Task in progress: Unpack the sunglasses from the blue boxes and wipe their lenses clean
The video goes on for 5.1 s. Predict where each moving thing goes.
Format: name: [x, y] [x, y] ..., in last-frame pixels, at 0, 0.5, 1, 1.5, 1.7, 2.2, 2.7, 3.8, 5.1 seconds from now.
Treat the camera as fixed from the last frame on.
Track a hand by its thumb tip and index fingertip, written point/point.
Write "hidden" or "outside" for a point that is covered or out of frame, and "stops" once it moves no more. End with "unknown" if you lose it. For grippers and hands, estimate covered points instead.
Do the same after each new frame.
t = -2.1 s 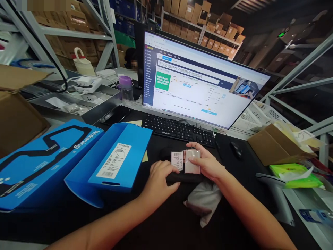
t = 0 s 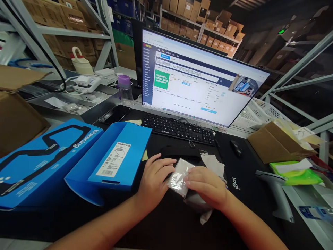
small clear packet with label: [181, 177] [182, 184] [190, 160] [188, 167] [189, 166] [186, 167] [187, 172] hidden hidden
grey drawstring pouch: [199, 205] [199, 205] [199, 205] [199, 205] [199, 205] [199, 205] [199, 205] [191, 189] [187, 165]
white translucent sleeve: hidden hidden hidden hidden hidden hidden hidden [185, 167] [218, 155]
left hand: [173, 172]/[174, 170] [174, 179]/[182, 179] [169, 181]/[176, 177] [173, 187]/[181, 192] [174, 184]/[184, 184] [178, 184]/[181, 182] [171, 187]/[182, 182] [190, 199]/[185, 170] [172, 165]/[168, 153]
right hand: [195, 185]/[185, 183] [189, 190]/[182, 193] [192, 157]/[191, 159] [183, 166]/[187, 159] [189, 163]/[191, 158] [192, 163]/[193, 163] [222, 179]/[217, 168] [219, 176]/[213, 182] [220, 158]/[218, 157]

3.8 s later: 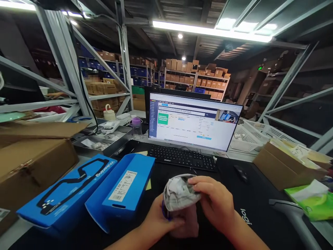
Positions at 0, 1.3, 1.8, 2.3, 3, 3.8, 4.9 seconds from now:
grey drawstring pouch: [182, 205] [182, 187] [189, 188] [177, 182] [179, 196] [191, 199] [173, 180]
white translucent sleeve: [178, 187] [207, 175] [217, 178] [238, 195] [218, 226] [218, 226] [219, 222]
left hand: [184, 218]/[182, 192] [169, 188]/[168, 178] [167, 184]/[165, 178] [159, 176]/[157, 173] [161, 177]/[159, 178] [165, 181]/[164, 190] [205, 242]/[209, 225]
right hand: [201, 190]/[192, 192] [209, 178]/[206, 177] [215, 177]/[214, 183] [254, 195]/[250, 204] [211, 204]/[204, 209] [232, 200]/[226, 202] [239, 193]/[234, 186]

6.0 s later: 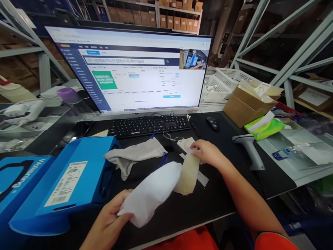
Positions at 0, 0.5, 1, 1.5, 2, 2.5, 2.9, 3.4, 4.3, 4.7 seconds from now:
white translucent sleeve: [152, 192] [167, 184] [163, 180] [155, 174] [151, 184] [158, 178] [137, 192] stops
yellow lens in sleeve: [188, 174] [184, 180] stops
mirrored sunglasses lens: hidden hidden hidden hidden [191, 134] [181, 147] [181, 144] [170, 122] [161, 118] [176, 137]
left hand: [138, 205]/[139, 204] [147, 183]/[152, 189] [131, 183]/[142, 176] [113, 182]/[131, 178] [133, 201]/[149, 194] [161, 186]/[161, 185] [157, 183]/[158, 166] [167, 142]/[148, 112] [145, 127]/[142, 134] [163, 160]/[160, 131]
right hand: [194, 154]/[191, 150] [187, 180]/[178, 170] [186, 167]/[186, 162] [193, 160]/[189, 146] [203, 136]/[204, 131] [197, 143]/[192, 141] [197, 142]/[193, 141] [187, 115]/[187, 115] [186, 132]/[179, 127] [198, 121]/[190, 120]

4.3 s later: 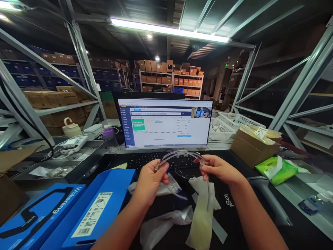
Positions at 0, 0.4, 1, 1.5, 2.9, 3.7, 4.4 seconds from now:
mirrored sunglasses lens: [181, 156] [193, 172] [183, 176] [176, 170] [174, 163] [176, 162] [182, 169]
light grey cleaning cloth: [202, 187] [202, 187] [202, 187] [198, 184] [210, 169] [185, 180] [191, 166]
left hand: [171, 162]/[166, 169] [184, 193]/[180, 166] [173, 177]/[176, 166] [168, 173]/[169, 165] [166, 171]/[168, 162] [167, 173]/[169, 166] [178, 181]/[181, 167]
right hand: [200, 168]/[194, 164] [209, 159]/[203, 158] [200, 166]/[192, 164] [201, 189]/[205, 187] [212, 163]/[215, 165] [187, 180]/[192, 174] [189, 163]/[198, 172]

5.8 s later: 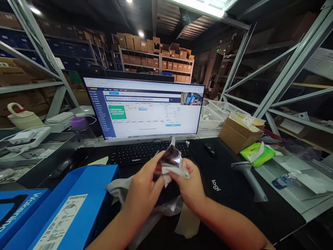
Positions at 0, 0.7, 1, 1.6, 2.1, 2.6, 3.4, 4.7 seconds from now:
mirrored sunglasses lens: [170, 158] [170, 160] [171, 161] [172, 162] [174, 161] [172, 172] [175, 183] [158, 170]
light grey cleaning cloth: [175, 172] [175, 172] [178, 174] [175, 175] [179, 171] [189, 167] [191, 180] [183, 179]
left hand: [161, 173]/[164, 153] [160, 173]/[163, 154] [163, 172]/[166, 154] [162, 176]/[167, 155] [164, 176]/[171, 156] [157, 170]/[163, 156] [161, 176]/[168, 166] [168, 185]/[174, 182]
right hand: [169, 169]/[186, 175] [164, 179]/[188, 174] [170, 182]/[191, 170] [167, 179]/[188, 175] [174, 171]/[192, 171] [187, 169]/[207, 166] [184, 186]/[204, 187] [175, 196]/[193, 179]

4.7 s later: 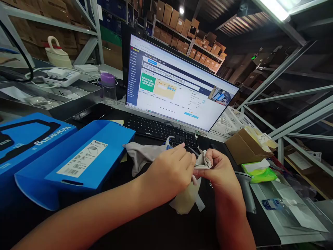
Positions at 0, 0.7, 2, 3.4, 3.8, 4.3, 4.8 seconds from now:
mirrored sunglasses lens: [182, 147] [198, 172] [190, 145] [204, 164] [193, 146] [183, 132] [193, 141]
light grey cleaning cloth: [202, 163] [211, 168] [204, 156] [221, 164] [228, 144] [206, 151] [196, 159]
left hand: [193, 162]/[194, 162] [186, 157]/[194, 154] [193, 160]/[199, 155] [188, 156]/[196, 152] [177, 144]/[183, 139] [175, 141]/[178, 135] [184, 153]/[187, 135]
right hand: [193, 174]/[211, 166] [203, 181]/[223, 175] [198, 167]/[207, 157] [217, 180]/[227, 164] [246, 140]/[240, 149] [213, 150]/[211, 159] [192, 159]/[203, 163]

